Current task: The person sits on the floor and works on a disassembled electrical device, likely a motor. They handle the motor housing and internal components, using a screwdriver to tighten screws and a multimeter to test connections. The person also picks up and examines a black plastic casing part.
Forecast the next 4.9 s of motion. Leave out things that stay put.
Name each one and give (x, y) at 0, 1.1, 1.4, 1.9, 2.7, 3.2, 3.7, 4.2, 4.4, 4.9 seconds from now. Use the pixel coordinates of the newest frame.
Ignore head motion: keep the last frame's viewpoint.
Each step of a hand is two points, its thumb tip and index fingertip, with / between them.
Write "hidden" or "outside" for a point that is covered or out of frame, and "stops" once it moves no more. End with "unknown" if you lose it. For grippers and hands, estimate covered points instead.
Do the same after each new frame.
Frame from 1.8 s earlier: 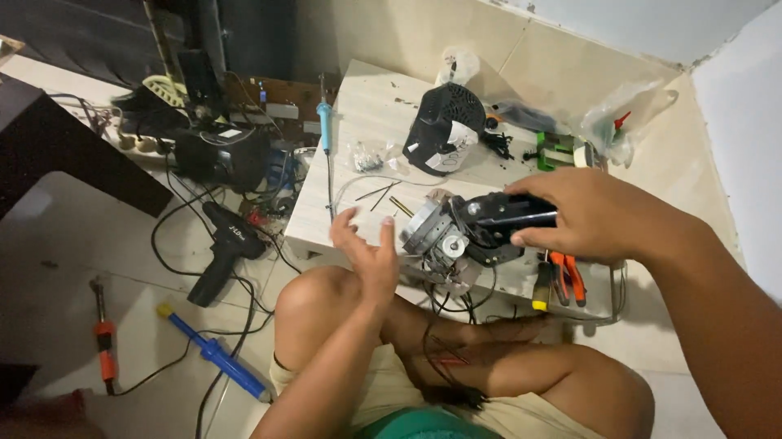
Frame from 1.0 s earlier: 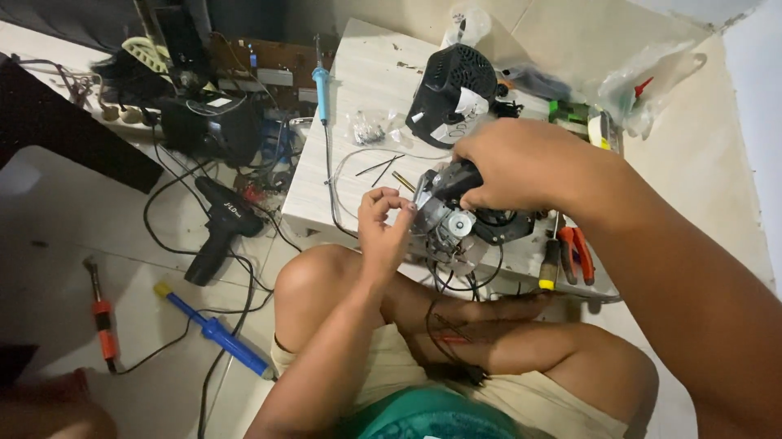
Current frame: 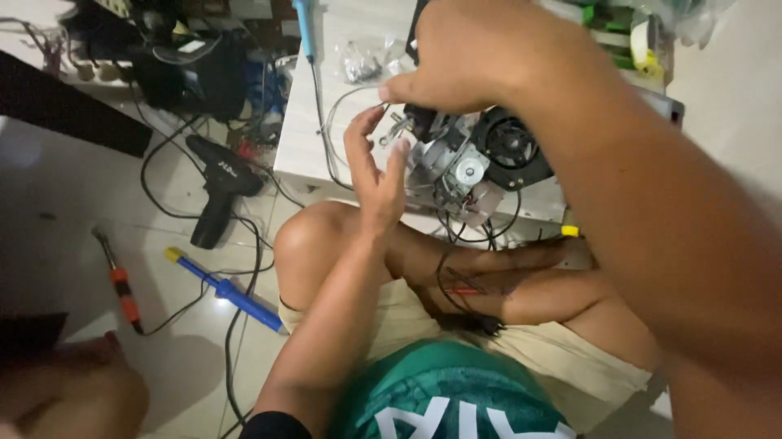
black plastic fan neck tube: (422, 119) (407, 104) (406, 119) (415, 130) (388, 141) (397, 125) (397, 116) (393, 117) (391, 119) (366, 134)
metal fan motor with wires: (450, 165) (467, 136) (464, 133) (464, 136) (477, 130) (481, 143) (482, 145) (469, 151) (469, 147) (457, 151)
left hand: (404, 146)/(380, 111) (426, 135)/(411, 79) (422, 147)/(404, 84) (437, 153)/(413, 94) (421, 161)/(392, 111) (439, 140)/(434, 120) (432, 133)/(426, 121) (426, 147)/(405, 109) (429, 146)/(411, 122) (404, 156)/(387, 118)
right hand: (398, 89)/(457, 82) (446, 157)/(465, 126) (445, 162)/(460, 135) (450, 165)/(462, 143) (458, 158)/(471, 138) (514, 151)/(535, 125) (445, 227)/(515, 148) (447, 204)/(497, 125) (444, 203)/(490, 126) (565, 88)/(603, 51)

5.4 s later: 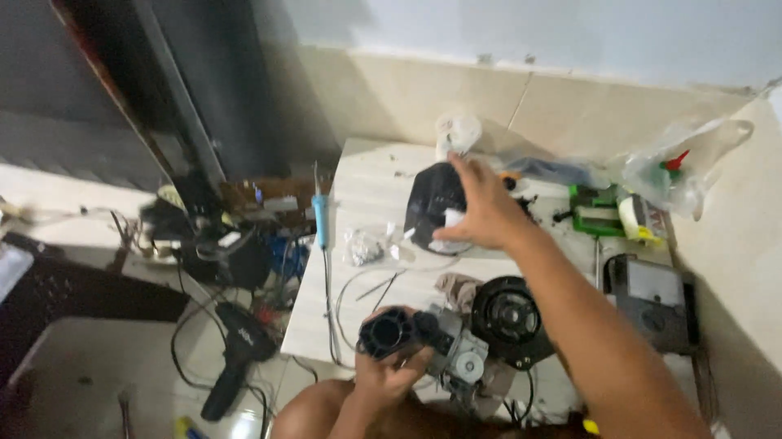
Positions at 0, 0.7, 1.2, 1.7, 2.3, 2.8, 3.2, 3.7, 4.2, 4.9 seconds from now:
black plastic fan neck tube: (397, 332) (413, 345) (386, 352) (384, 338) (378, 333) (368, 330) (357, 334) (369, 338) (375, 337) (382, 335)
black vented casing with white label: (440, 207) (463, 196) (423, 197) stops
round black plastic motor cover: (512, 320) (512, 320) (512, 320) (512, 320) (512, 320) (512, 320) (512, 320) (506, 315) (520, 294) (505, 306)
short flag-pattern screwdriver: (553, 293) (553, 293) (553, 293) (553, 293) (557, 281) (587, 263) (554, 265) (547, 271) stops
left hand: (422, 355)/(406, 315) (431, 363)/(398, 317) (419, 361)/(401, 325) (421, 349)/(411, 315) (416, 342)/(406, 316) (400, 335)/(398, 317) (392, 341)/(377, 315) (374, 340)/(386, 317) (427, 348)/(396, 313) (428, 345)/(394, 310)
right hand: (438, 238)/(451, 153) (461, 210)/(490, 138) (416, 222)/(455, 152) (625, 278)/(628, 259) (570, 306)/(568, 278) (589, 287)/(602, 267) (566, 291)/(569, 266) (530, 326)/(545, 303) (542, 303)/(559, 285) (533, 326)/(525, 318)

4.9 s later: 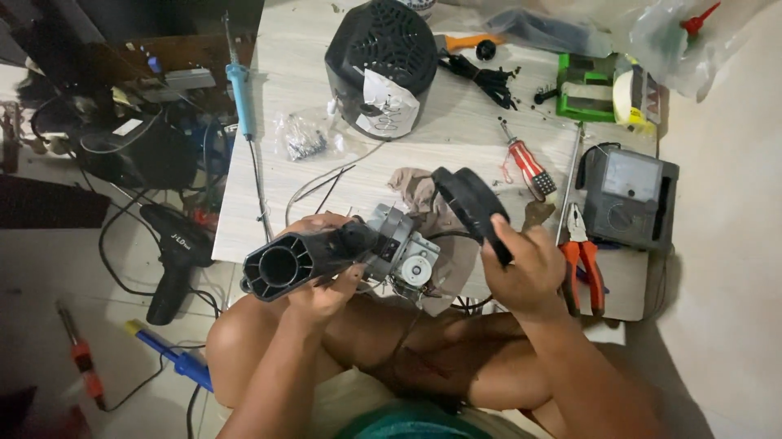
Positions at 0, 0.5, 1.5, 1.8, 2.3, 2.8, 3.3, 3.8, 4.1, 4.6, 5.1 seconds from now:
black plastic fan neck tube: (308, 256) (287, 261) (286, 267) (286, 264) (288, 265) (291, 258) (299, 261) (312, 251) (312, 255) (303, 256) (320, 269)
metal fan motor with wires: (401, 254) (395, 257) (404, 261) (404, 262) (405, 262) (397, 259) (390, 271) (387, 270) (382, 280) (373, 277) (376, 277)
round black plastic motor cover: (470, 210) (442, 231) (438, 221) (428, 213) stops
small screw: hidden (503, 180) (503, 180) (503, 180) hidden hidden hidden hidden (430, 207) (404, 246) (379, 254)
left hand: (367, 264)/(323, 225) (295, 258)/(280, 241) (329, 280)/(301, 237) (334, 269)/(301, 236) (338, 271)/(301, 234) (344, 271)/(313, 236) (347, 277)/(310, 233) (351, 266)/(342, 237) (349, 272)/(339, 241) (340, 281)/(311, 232) (342, 287)/(315, 225)
right hand: (499, 234)/(490, 225) (442, 267)/(447, 242) (486, 240)/(469, 222) (507, 193)/(509, 169) (475, 189)/(474, 181) (454, 185)/(458, 177) (480, 142)/(478, 136) (409, 267)/(405, 259) (448, 212)/(452, 202) (417, 245)/(419, 232) (397, 253)/(394, 245)

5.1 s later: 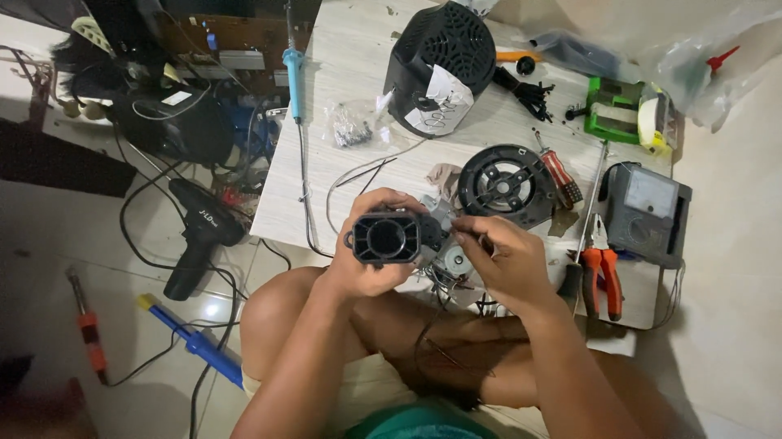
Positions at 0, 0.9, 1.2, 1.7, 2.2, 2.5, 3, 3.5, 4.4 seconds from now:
black plastic fan neck tube: (393, 237) (399, 233) (408, 223) (413, 248) (397, 233) (399, 240) (398, 251) (402, 245) (373, 244)
metal fan motor with wires: (447, 248) (441, 265) (430, 271) (397, 303) (408, 291) (422, 275) (444, 259) (439, 260) (448, 251)
left hand: (411, 256)/(395, 195) (406, 260)/(391, 196) (402, 256)/(396, 189) (427, 300)/(388, 215) (394, 278)/(383, 198) (394, 278)/(394, 204) (400, 280)/(400, 208) (401, 278)/(400, 206) (391, 277)/(393, 206)
right hand: (459, 231)/(457, 223) (448, 237)/(457, 244) (448, 237)/(466, 246) (460, 226)/(450, 217) (449, 234)/(452, 232) (454, 236)/(451, 235) (452, 230)/(443, 228) (449, 231)/(445, 231) (443, 244)/(446, 240)

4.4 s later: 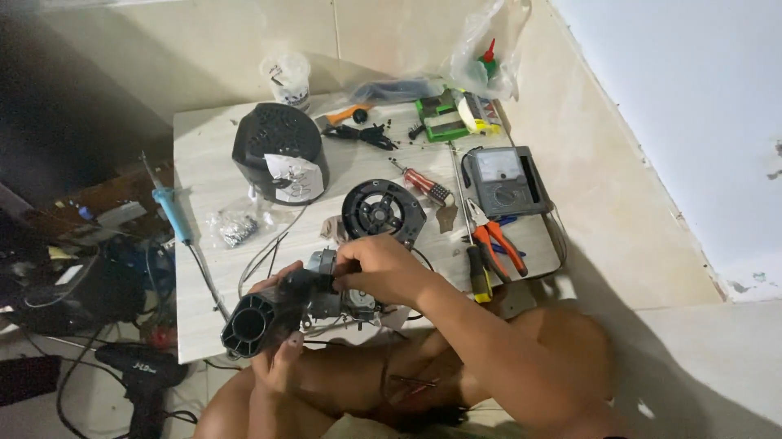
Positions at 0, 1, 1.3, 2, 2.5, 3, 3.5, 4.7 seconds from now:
black plastic fan neck tube: (271, 313) (282, 307) (281, 309) (281, 308) (285, 308) (267, 316) (275, 321) (294, 306)
long screwdriver with black and yellow handle: (472, 244) (472, 244) (472, 244) (472, 244) (472, 244) (474, 253) (505, 238) (545, 231)
right hand: (339, 287)/(343, 282) (338, 281)/(343, 280) (342, 280)/(343, 282) (337, 288)/(347, 285) (342, 292)/(348, 284) (476, 269)/(483, 258) (512, 269)/(527, 248) (498, 249)/(495, 240)

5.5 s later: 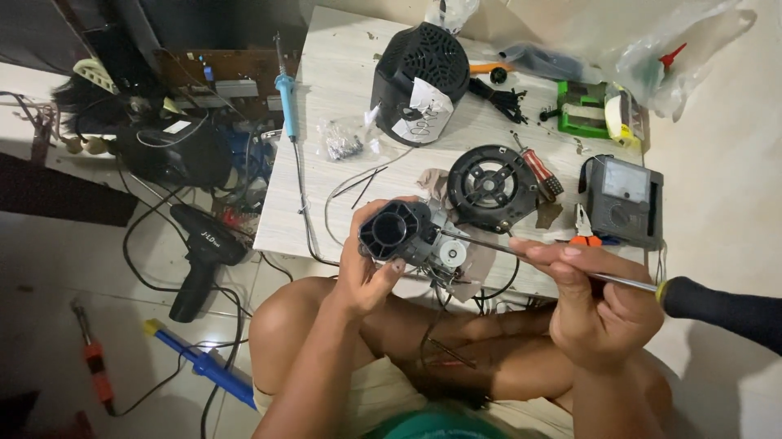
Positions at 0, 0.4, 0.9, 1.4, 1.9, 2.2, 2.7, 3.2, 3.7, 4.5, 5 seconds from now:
black plastic fan neck tube: (396, 232) (395, 232) (397, 231) (396, 231) (398, 234) (388, 236) (391, 238) (377, 240) stops
long screwdriver with black and yellow handle: (666, 293) (651, 288) (637, 281) (639, 281) (631, 275) (628, 270) (622, 269) (625, 278) (671, 259) (662, 237) (653, 234)
left hand: (400, 265)/(394, 203) (400, 264)/(392, 203) (399, 264)/(392, 203) (398, 263)/(392, 204) (403, 265)/(389, 202) (408, 256)/(376, 211) (422, 238)/(387, 210) (424, 231)/(365, 205) (425, 232)/(367, 205) stops
right hand: (561, 266)/(574, 256) (549, 263)/(563, 255) (539, 259)/(549, 249) (542, 260)/(556, 249) (536, 256)/(547, 246) (533, 255)/(543, 243) (521, 256)/(533, 244) (521, 261)/(529, 249) (550, 250)/(562, 237) (547, 234)/(554, 222) (541, 233)/(550, 222)

